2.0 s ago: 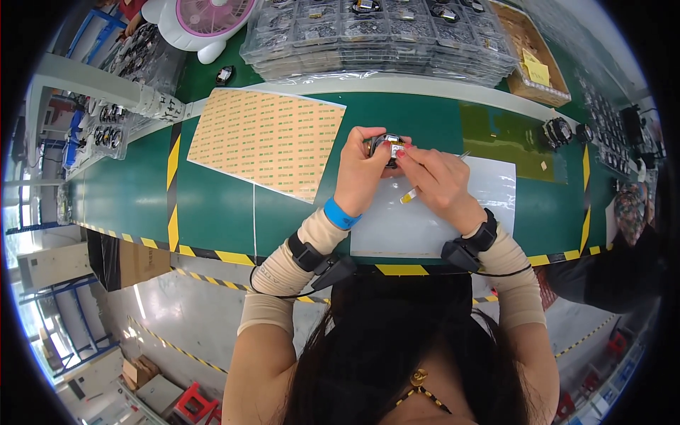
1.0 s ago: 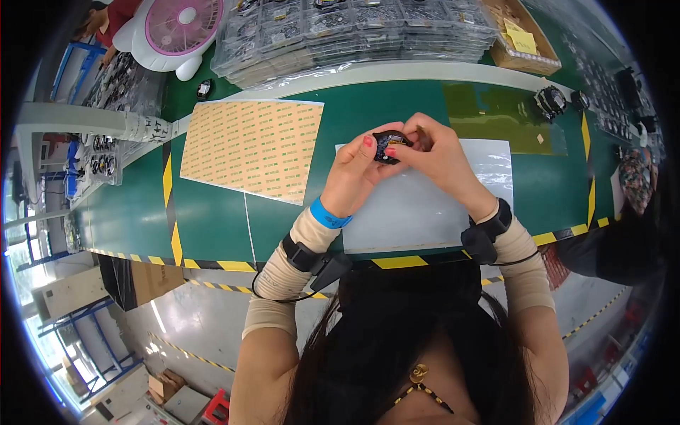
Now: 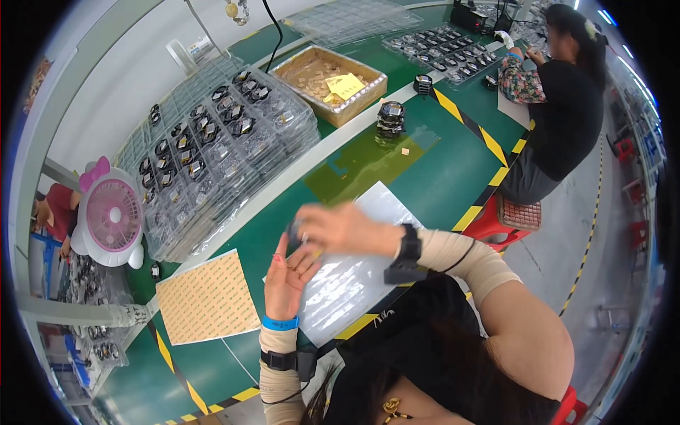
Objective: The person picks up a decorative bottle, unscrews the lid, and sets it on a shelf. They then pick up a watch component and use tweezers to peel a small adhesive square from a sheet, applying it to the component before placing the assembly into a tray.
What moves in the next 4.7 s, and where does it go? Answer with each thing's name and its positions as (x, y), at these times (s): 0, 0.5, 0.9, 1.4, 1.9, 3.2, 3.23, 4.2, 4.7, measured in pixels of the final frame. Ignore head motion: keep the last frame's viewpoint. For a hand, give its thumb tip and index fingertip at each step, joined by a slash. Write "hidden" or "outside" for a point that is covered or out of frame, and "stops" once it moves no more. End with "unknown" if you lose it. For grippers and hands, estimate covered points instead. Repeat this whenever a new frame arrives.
round black watch module: (296, 229) (388, 110) (393, 109) stops
round black watch module: hidden hidden hidden hidden (286, 258) (279, 243) (279, 244) (294, 299) (296, 299)
metal tweezers with yellow end: (311, 252) (325, 249) (335, 248) (332, 240) hidden hidden hidden (316, 226) (295, 237)
left hand: (272, 256)/(285, 236) (288, 256)/(296, 240) (192, 180)/(195, 174) (191, 161)/(187, 169) (270, 242)/(288, 237) (269, 245)/(283, 231) (271, 246)/(283, 231) (288, 294)/(283, 286) (288, 296)/(282, 284)
right hand: (310, 241)/(311, 224) (383, 123)/(389, 113) (330, 246)/(334, 241) (318, 242)/(319, 234) (293, 253)/(280, 243) (295, 249)/(286, 242) (295, 249)/(286, 241) (307, 226)/(307, 231) (285, 238)/(281, 240)

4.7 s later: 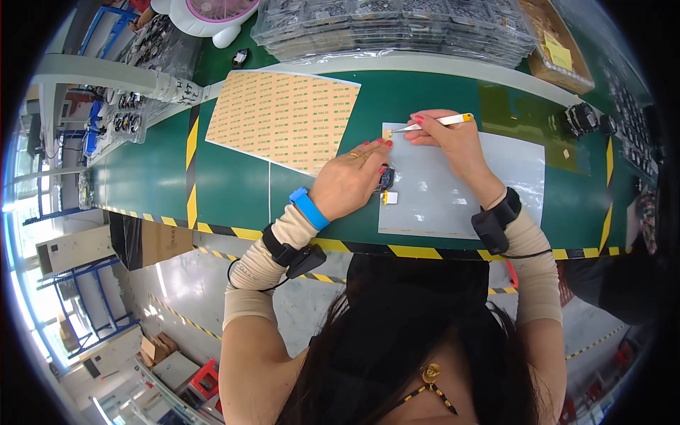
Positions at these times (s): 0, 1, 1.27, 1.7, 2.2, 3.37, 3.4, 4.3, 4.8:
round black watch module: (386, 180) (414, 123) (402, 119) (409, 128) (409, 126) (406, 114) (406, 114) (413, 122) (417, 135)
metal tweezers with yellow end: (432, 123) (464, 121) (472, 131) (462, 142) (461, 134) (461, 131) (460, 130) (556, 54) (452, 130)
small tan adhesive square: (388, 134) (412, 127) (409, 128) (404, 130) (403, 129) (404, 118) (404, 117) hidden hidden
left hand: (380, 169)/(385, 154) (408, 120)/(423, 109) (400, 119)/(413, 107) (397, 110)/(421, 116) (395, 107)/(418, 115) (389, 96)/(413, 95) (389, 96)/(413, 95) (399, 106)/(423, 100) (418, 126)/(425, 117)
right hand: (423, 116)/(416, 114) (455, 112)/(449, 109) (458, 124)/(455, 115) (443, 138)/(437, 132) (445, 133)/(438, 128) (451, 123)/(441, 112) (453, 121)/(443, 110) (574, 60)/(570, 51) (447, 125)/(432, 109)

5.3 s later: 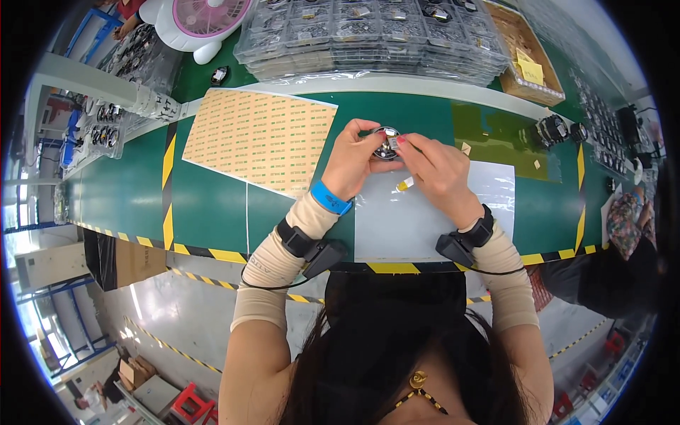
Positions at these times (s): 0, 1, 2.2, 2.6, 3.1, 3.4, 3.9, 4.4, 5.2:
round black watch module: (386, 143) (406, 149) (561, 173) stops
metal tweezers with yellow end: (427, 172) (428, 145) hidden hidden hidden hidden (449, 172) (443, 174) (431, 172)
glossy white liner sheet: (435, 211) (435, 211) (435, 211) (435, 211) (435, 211) (435, 211) (435, 211) (428, 208) (454, 178)
small tan adhesive square: (465, 149) hidden (442, 167) (442, 167) (442, 167) (442, 167) (442, 167) (437, 169) hidden
left hand: (382, 135)/(381, 127) (393, 141)/(412, 134) (389, 140)/(402, 128) (391, 142)/(405, 132) (398, 143)/(411, 134) (387, 143)/(398, 136) (375, 229)/(387, 204) (375, 229)/(387, 205) (390, 103)/(395, 86)
right hand: (408, 155)/(407, 144) (415, 152)/(414, 140) (562, 172)/(572, 169) (532, 166)/(536, 165) (551, 66)/(555, 64) (468, 150)/(463, 137) (452, 172)/(446, 164) (446, 173)/(442, 163) (522, 78)/(522, 75)

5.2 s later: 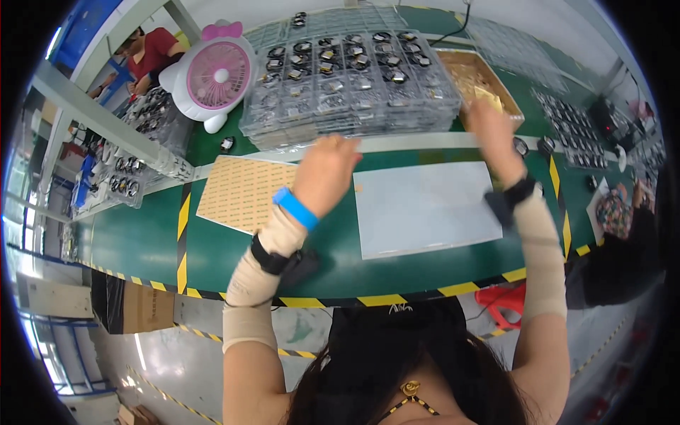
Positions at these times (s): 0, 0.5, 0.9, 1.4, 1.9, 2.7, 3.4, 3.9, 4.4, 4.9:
round black watch module: (395, 75) (393, 76) (402, 163) (371, 201) (402, 176) (405, 183) (352, 188) (358, 215) (349, 186) (370, 189)
metal tweezers with yellow end: (407, 213) (400, 213) (415, 187) (377, 219) (431, 155) (427, 160) (423, 164) (396, 183) (423, 158) (411, 177)
small tan adhesive square: (358, 188) (358, 188) (358, 188) (358, 188) (358, 188) (358, 188) (358, 188) (358, 188) (386, 157) (368, 187)
left hand: (359, 160)/(362, 145) (386, 70)/(373, 75) (402, 154)/(405, 152) (363, 191)/(375, 183) (343, 206)/(347, 203) (403, 189)/(395, 185) (347, 196)/(355, 183) (352, 219)/(360, 201) (352, 193)/(360, 182) (362, 180)/(372, 174)
right hand: (473, 110)/(473, 108) (400, 205)/(397, 196) (415, 181)/(414, 164) (375, 217)/(373, 207) (417, 154)/(409, 164) (438, 156)/(430, 153) (406, 170)/(404, 163) (393, 177)/(387, 177) (429, 152)/(420, 151) (408, 168)/(406, 169)

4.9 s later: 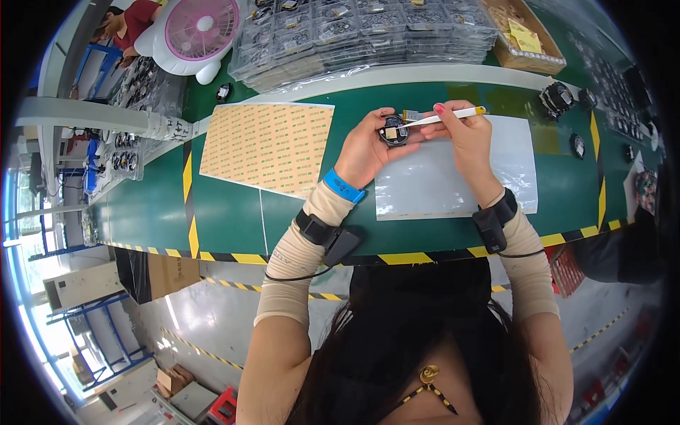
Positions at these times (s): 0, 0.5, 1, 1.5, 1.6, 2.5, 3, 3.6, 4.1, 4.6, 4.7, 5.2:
round black watch module: (393, 131) (383, 129) (388, 140) (386, 129) (381, 128) (381, 113) (402, 130) (398, 122) (390, 133) (380, 128) (380, 126) (397, 128)
metal tweezers with yellow end: (442, 117) (446, 125) (440, 130) (450, 115) (450, 114) (434, 122) (452, 128) (528, 40) (421, 132) (426, 149) (425, 150) (426, 123)
small tan adhesive square: (391, 133) (387, 137) (384, 141) (379, 132) (378, 131) (369, 113) hidden hidden hidden hidden hidden hidden
left hand: (383, 118)/(395, 111) (384, 125)/(394, 112) (381, 119)/(404, 123) (381, 121)/(395, 114) (378, 121)/(390, 112) (366, 104)/(389, 94) (389, 117)/(408, 109) (381, 115)/(399, 102) (394, 125)/(399, 115) (382, 120)/(383, 112) (383, 120)/(382, 111) (391, 126)/(402, 110)
right hand: (439, 106)/(437, 107) (440, 122)/(434, 117) (433, 125)/(424, 126) (451, 108)/(437, 109) (452, 109)/(439, 108) (429, 119)/(420, 113) (451, 114)/(443, 106) (520, 40)/(522, 30) (423, 133)/(412, 115) (408, 140)/(400, 131) (406, 140)/(399, 131) (412, 135)/(411, 123)

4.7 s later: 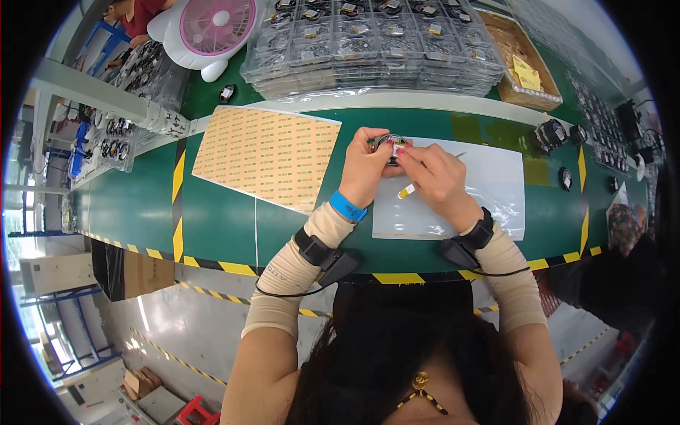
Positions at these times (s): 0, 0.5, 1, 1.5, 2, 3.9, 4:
round black watch module: (390, 149) (407, 153) (413, 156) (400, 150) (571, 132) (580, 137) (580, 137)
metal tweezers with yellow end: (428, 176) (431, 151) hidden hidden hidden hidden hidden
left hand: (389, 143)/(389, 134) (399, 150)/(410, 135) (399, 149)/(417, 140) (379, 137)/(396, 130) (405, 154)/(418, 149) (375, 222)/(384, 195) (372, 232)/(382, 206)
right hand: (410, 165)/(406, 156) (416, 160)/(416, 149) (413, 161)/(423, 154) (401, 164)/(404, 144) (556, 133)/(570, 129) (473, 229)/(485, 198) (466, 243)/(476, 211)

